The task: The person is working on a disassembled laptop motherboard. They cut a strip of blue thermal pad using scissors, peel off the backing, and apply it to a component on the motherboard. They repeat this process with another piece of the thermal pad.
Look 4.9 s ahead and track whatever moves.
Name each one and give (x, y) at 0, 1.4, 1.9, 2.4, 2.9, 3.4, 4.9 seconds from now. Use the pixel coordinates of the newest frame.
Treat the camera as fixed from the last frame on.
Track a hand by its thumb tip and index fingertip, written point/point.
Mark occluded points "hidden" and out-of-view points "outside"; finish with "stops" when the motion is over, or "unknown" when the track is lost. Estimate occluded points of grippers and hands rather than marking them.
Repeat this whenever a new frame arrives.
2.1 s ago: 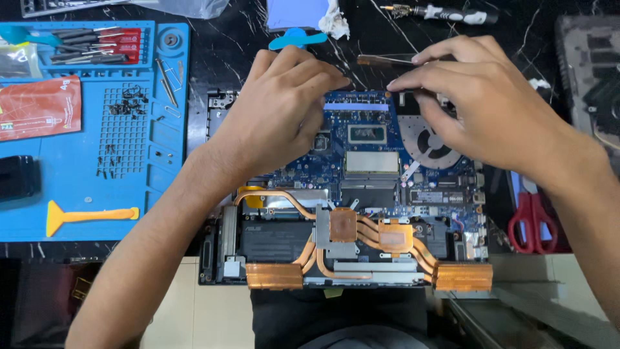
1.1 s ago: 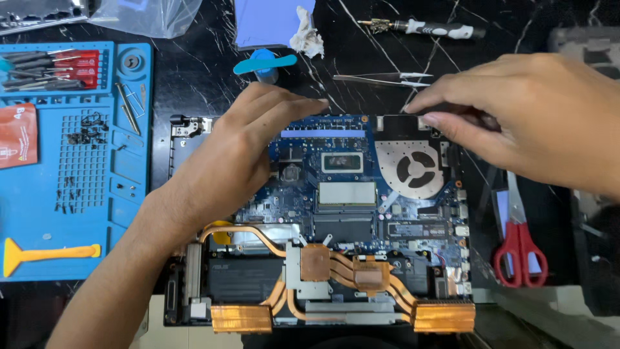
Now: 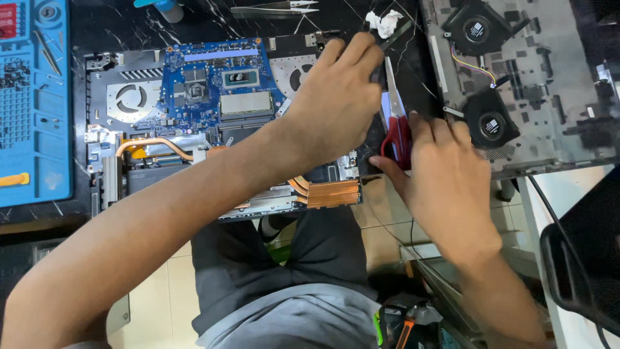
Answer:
blue thermal pad strip: (387, 112) (389, 111) (336, 29) (243, 26) outside outside (255, 12)
red-handled scissors: (397, 118) (411, 116) (400, 108) hidden hidden hidden hidden
left hand: (368, 111)/(362, 97) (380, 77)/(369, 80) outside/(274, 18) outside/(164, 60) (154, 7)/outside (155, 9)/outside (180, 46)/(177, 37)
right hand: (374, 161)/(415, 118) (400, 134)/(424, 106) (376, 133)/(406, 105) (301, 67)/(304, 74) outside (249, 3)/outside (277, 4)/outside

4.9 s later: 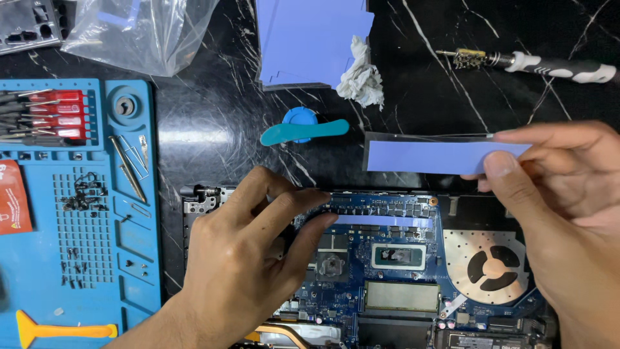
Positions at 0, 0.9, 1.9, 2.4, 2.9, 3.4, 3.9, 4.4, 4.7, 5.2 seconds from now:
blue thermal pad strip: (444, 156) (441, 156) (398, 209) outside outside outside outside outside outside outside
red-handled scissors: hidden hidden hidden (594, 341) (594, 341) (616, 326) outside outside outside outside
left hand: (328, 216)/(323, 196) (322, 211)/(328, 195) (316, 231)/(316, 198) outside outside outside outside outside outside outside
right hand: (489, 157)/(506, 134) (484, 155)/(495, 133) (447, 196)/(464, 171) outside/(499, 341) outside outside outside outside outside outside

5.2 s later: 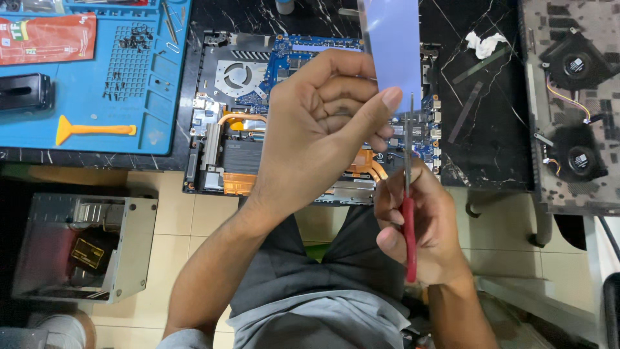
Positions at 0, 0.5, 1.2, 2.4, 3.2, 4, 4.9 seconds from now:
blue thermal pad strip: (395, 41) (409, 61) (414, 75) (414, 82) (411, 85) (410, 82) (413, 89)
red-handled scissors: (409, 192) (413, 191) (413, 199) (415, 207) (411, 210) (408, 200) (408, 203)
left hand: (395, 99)/(388, 81) (401, 125)/(390, 102) (403, 144)/(390, 114) (408, 151)/(392, 118) (404, 156)/(390, 123) (403, 150)/(387, 117) (405, 154)/(389, 124)
right hand: (381, 233)/(397, 204) (392, 246)/(396, 208) (394, 255)/(392, 215) (401, 267)/(393, 222) (392, 268)/(391, 225) (389, 255)/(388, 221) (392, 257)/(386, 224)

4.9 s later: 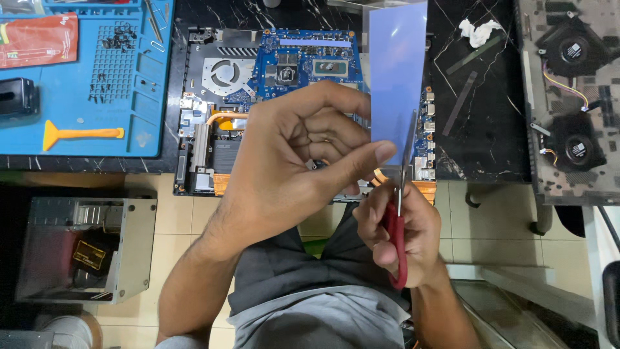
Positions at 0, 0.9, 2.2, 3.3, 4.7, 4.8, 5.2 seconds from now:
blue thermal pad strip: (396, 83) (391, 88) (396, 92) (408, 99) stops
left hand: (391, 151)/(373, 121) (376, 112)/(354, 147) (383, 116)/(361, 149) (392, 124)/(366, 157) stops
right hand: (382, 257)/(377, 221) (369, 243)/(371, 217) (370, 247)/(368, 217) (370, 239)/(375, 219) (369, 228)/(377, 213) stops

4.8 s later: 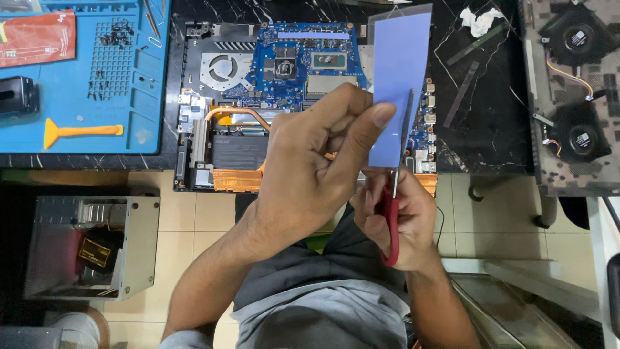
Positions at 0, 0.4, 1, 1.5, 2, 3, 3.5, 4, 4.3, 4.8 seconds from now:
blue thermal pad strip: (398, 87) (400, 91) (403, 97) (411, 106) (415, 111) (408, 113) (406, 122) (409, 126) (409, 131) (412, 131)
red-handled scissors: (395, 182) (397, 180) (400, 179) (408, 182) (413, 181) (407, 175) (403, 177) (404, 178) stops
left hand: (384, 113)/(360, 145) (386, 113)/(365, 145) (391, 120)/(369, 151) (399, 129)/(374, 158) (403, 131)/(375, 161) (389, 116)/(376, 153) (399, 108)/(366, 144) (400, 111)/(378, 142) (401, 115)/(377, 146) (404, 118)/(379, 150)
right hand: (371, 221)/(375, 205) (369, 219)/(376, 204) (370, 220)/(379, 203) (381, 226)/(382, 206) (388, 227)/(385, 206) (379, 211)/(385, 197) (373, 221)/(377, 202) (373, 224)/(376, 201) (378, 225)/(377, 205) (375, 225)/(377, 197)

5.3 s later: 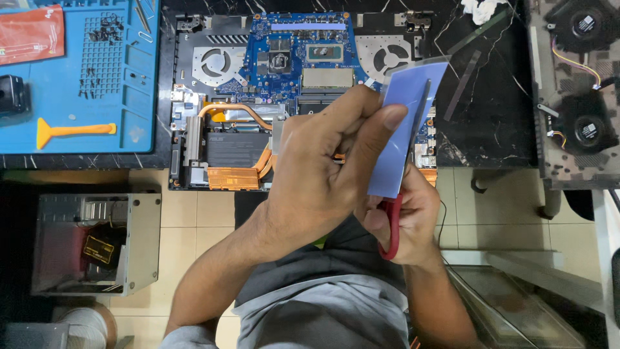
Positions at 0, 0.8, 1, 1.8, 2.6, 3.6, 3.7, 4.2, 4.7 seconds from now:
blue thermal pad strip: (404, 130) (405, 132) (410, 133) (533, 134) (591, 89) (577, 75) (575, 77) (567, 80) (557, 84)
red-handled scissors: (404, 174) (408, 171) (412, 172) (498, 178) (548, 138) (556, 114) (553, 115) (555, 113) (563, 102)
left hand: (394, 113)/(372, 147) (397, 117)/(373, 149) (405, 115)/(380, 149) (534, 120)/(489, 148) (601, 72)/(542, 105) (584, 59)/(534, 87) (582, 61)/(534, 89) (575, 65)/(532, 93) (565, 66)/(525, 95)
right hand: (372, 223)/(372, 186) (374, 219)/(377, 179) (379, 215)/(383, 185) (474, 215)/(455, 191) (532, 163)/(497, 131) (553, 141)/(504, 108) (548, 141)/(502, 107) (547, 139)/(506, 104) (561, 125)/(514, 116)

